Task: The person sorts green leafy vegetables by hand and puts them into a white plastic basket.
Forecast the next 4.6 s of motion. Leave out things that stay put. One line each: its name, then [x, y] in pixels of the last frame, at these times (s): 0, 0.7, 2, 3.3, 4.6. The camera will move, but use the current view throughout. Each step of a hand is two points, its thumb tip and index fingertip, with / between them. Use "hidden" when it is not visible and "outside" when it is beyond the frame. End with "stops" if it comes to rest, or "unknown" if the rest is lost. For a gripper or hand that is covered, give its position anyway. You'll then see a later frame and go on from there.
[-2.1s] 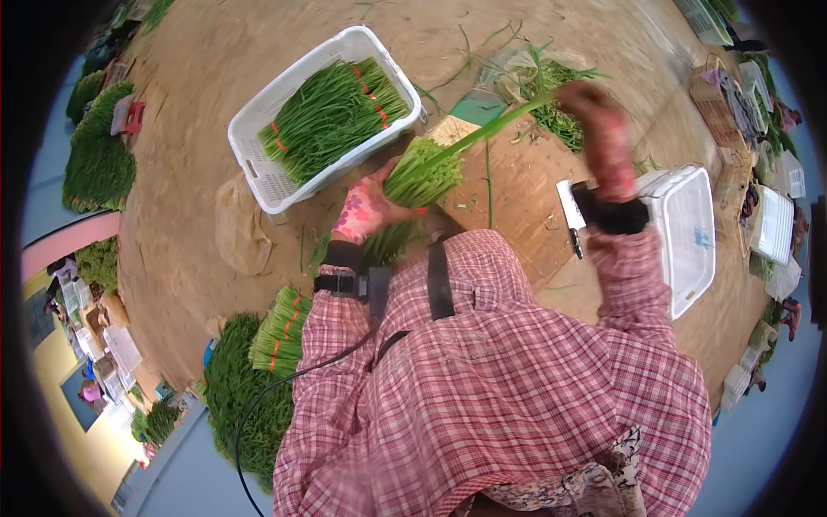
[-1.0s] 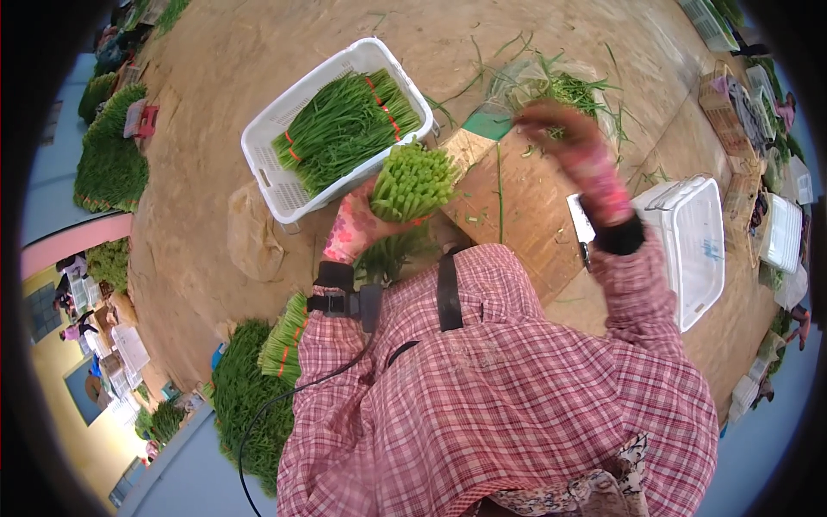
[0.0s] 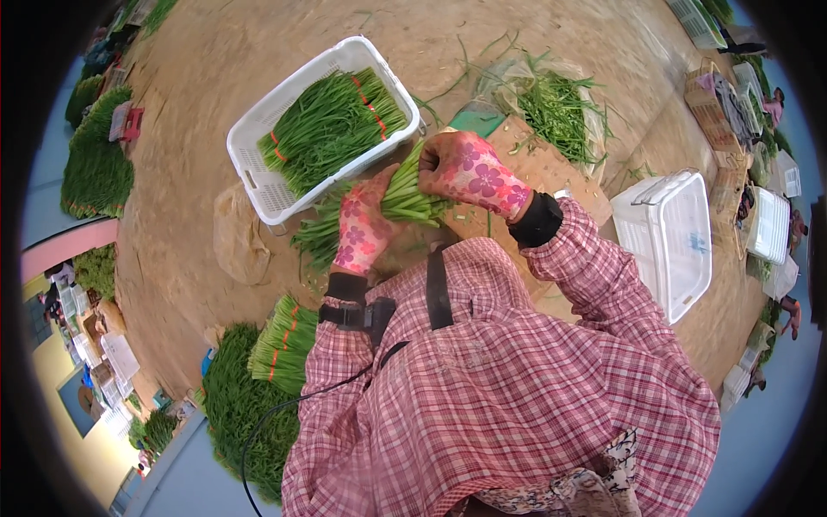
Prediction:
bundle of garlic chives with orange band: [403, 199] [415, 207] [406, 203] [390, 182] [367, 173]
left hand: [410, 217]/[394, 165] [425, 232]/[400, 176] [415, 233]/[399, 184] [414, 201]/[379, 162] [387, 190]/[345, 160]
right hand: [425, 176]/[426, 170] [435, 171]/[430, 166] [552, 78]/[555, 67] [428, 162]/[422, 148] [621, 77]/[626, 73]

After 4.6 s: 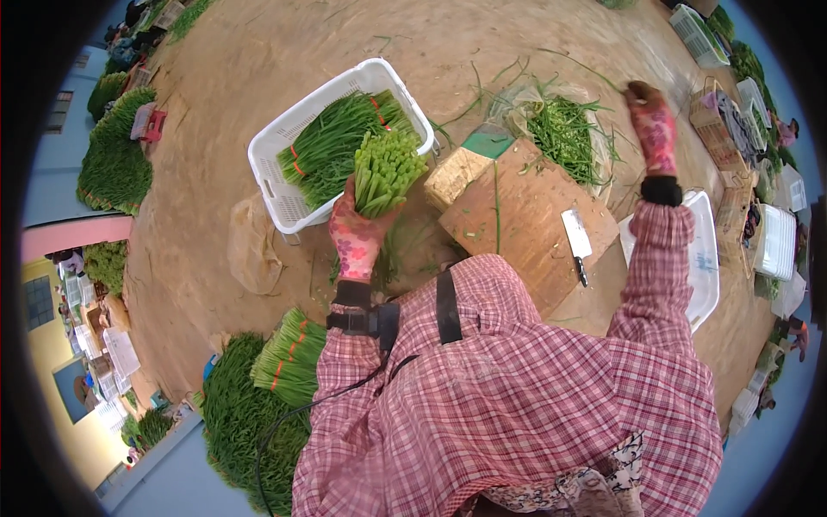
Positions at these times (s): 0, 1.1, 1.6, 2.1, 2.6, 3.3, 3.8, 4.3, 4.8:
bundle of garlic chives with orange band: [385, 185] [413, 182] [407, 176] [404, 182] [411, 192] [415, 197] [419, 196] [419, 203] [420, 206]
left hand: [403, 202]/[365, 171] [418, 210]/[381, 169] [415, 200]/[376, 163] [405, 202]/[373, 165] [412, 218]/[376, 174] [413, 217]/[381, 177] [416, 218]/[386, 179] [421, 224]/[393, 186] [423, 228]/[405, 189]
right hand: [625, 96]/[630, 92] [455, 157]/[454, 145] [443, 170]/[447, 162] [447, 159]/[451, 151] [439, 133]/[438, 125] [450, 149]/[447, 149] [449, 147]/[450, 147] [454, 160]/[446, 146] [465, 159]/[460, 150]

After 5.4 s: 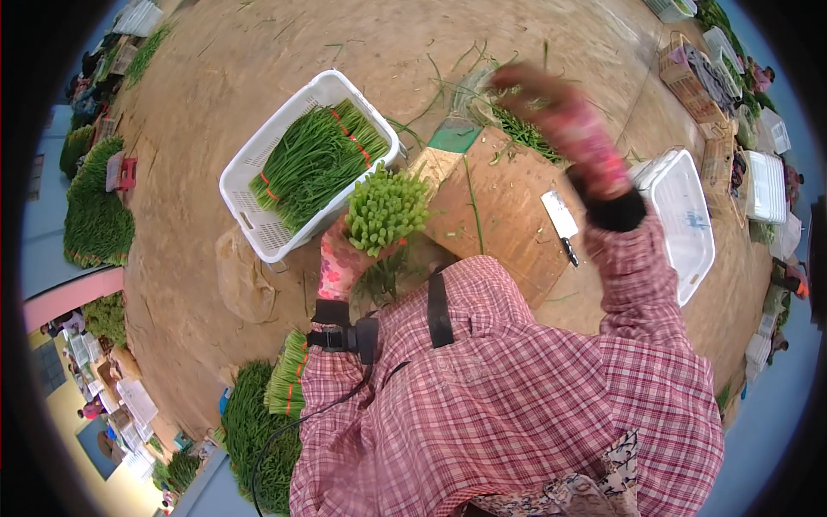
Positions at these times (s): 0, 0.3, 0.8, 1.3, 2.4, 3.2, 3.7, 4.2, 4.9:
bundle of garlic chives with orange band: [386, 217] [396, 217] [407, 225] [410, 219] [402, 224] [408, 226] [408, 228] [405, 220] [412, 225]
right hand: [513, 98]/[507, 77] [425, 172]/[422, 159] [421, 169]/[421, 168] [457, 117]/[451, 124] [532, 106]/[523, 97] [499, 120]/[494, 112] [471, 175]/[464, 161] [640, 63]/[639, 57] [469, 164]/[469, 159]

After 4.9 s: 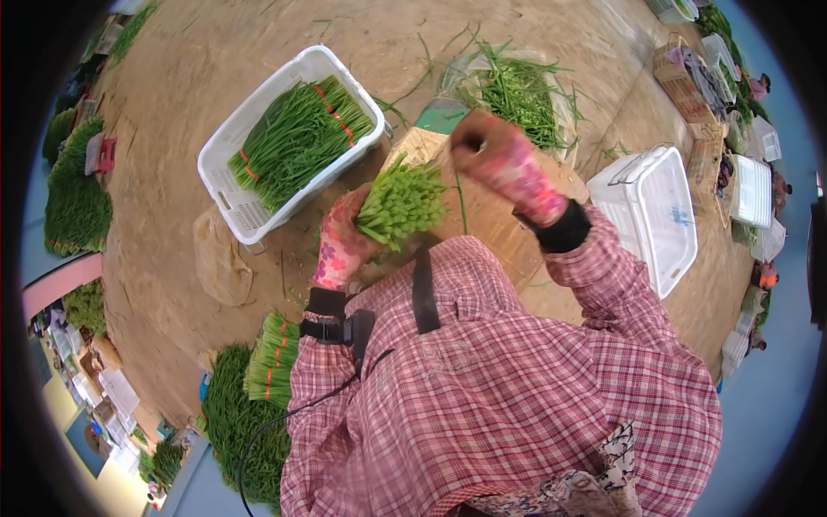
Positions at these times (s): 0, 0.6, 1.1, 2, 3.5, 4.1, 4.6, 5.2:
bundle of garlic chives with orange band: [399, 208] [397, 207] [384, 201] [391, 218] [393, 239] [397, 237] [357, 226] [394, 181]
left hand: [389, 233]/[371, 185] [394, 237]/[370, 188] [389, 230]/[362, 188] [394, 243]/[377, 188] [392, 265]/[385, 209] [397, 268]/[387, 211] [366, 244]/[340, 207] [390, 209]/[356, 146]
right hand: [464, 148]/[463, 143] [447, 166]/[446, 159] [579, 106]/[580, 81] [421, 187]/[422, 179] [422, 221]/[411, 212] [448, 183]/[442, 177] [560, 110]/[566, 79] [409, 146]/[401, 127]

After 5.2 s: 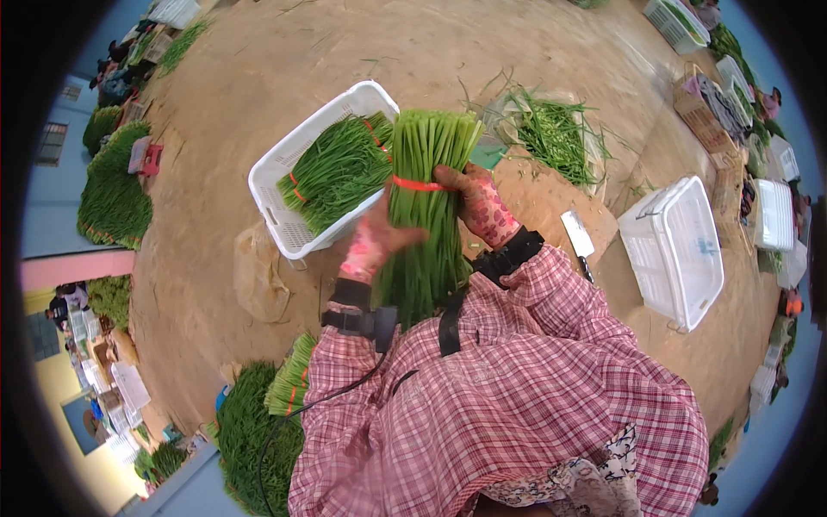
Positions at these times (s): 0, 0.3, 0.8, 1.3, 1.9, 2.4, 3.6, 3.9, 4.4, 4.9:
bundle of garlic chives with orange band: [424, 207] [444, 202] [506, 226] [482, 198] [479, 210] [489, 196] [485, 192] [484, 191] [487, 190] [489, 197]
left hand: [420, 234]/[390, 174] [451, 217]/[440, 177] [513, 225]/[518, 212] [494, 215]/[506, 185] [495, 237]/[514, 202] [505, 212]/[516, 185] [500, 205]/[527, 183] [499, 206]/[524, 184] [497, 209]/[525, 183] [506, 209]/[522, 194]
right hand: [437, 173]/[431, 157] [480, 165]/[465, 157] [535, 210]/[523, 201] [526, 219]/[513, 220] [551, 225]/[552, 224] [543, 238]/[542, 238] [513, 209]/[508, 218] [512, 210]/[505, 218] [506, 215]/[511, 222] [511, 214]/[502, 220]

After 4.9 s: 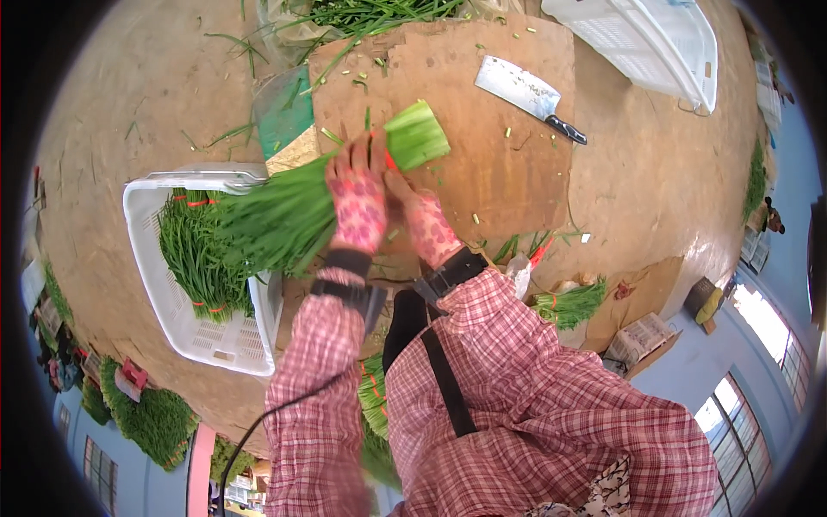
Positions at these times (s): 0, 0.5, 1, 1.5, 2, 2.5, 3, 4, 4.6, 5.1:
bundle of garlic chives with orange band: [339, 181] [373, 206] [291, 353] [254, 448] [246, 465] [232, 440] [234, 434] [231, 427] [231, 413] [240, 394]
left hand: [376, 171]/[379, 130] [388, 246]/[343, 158] [312, 365]/[259, 310] [279, 450]/[206, 441] [268, 470]/[219, 458] [245, 444]/[206, 431] [232, 444]/[206, 425] [230, 433]/[202, 417] [228, 421]/[205, 404] [228, 408]/[209, 382]
right hand: [388, 171]/[385, 184] [381, 245]/[378, 204] [303, 378]/[290, 333] unknown

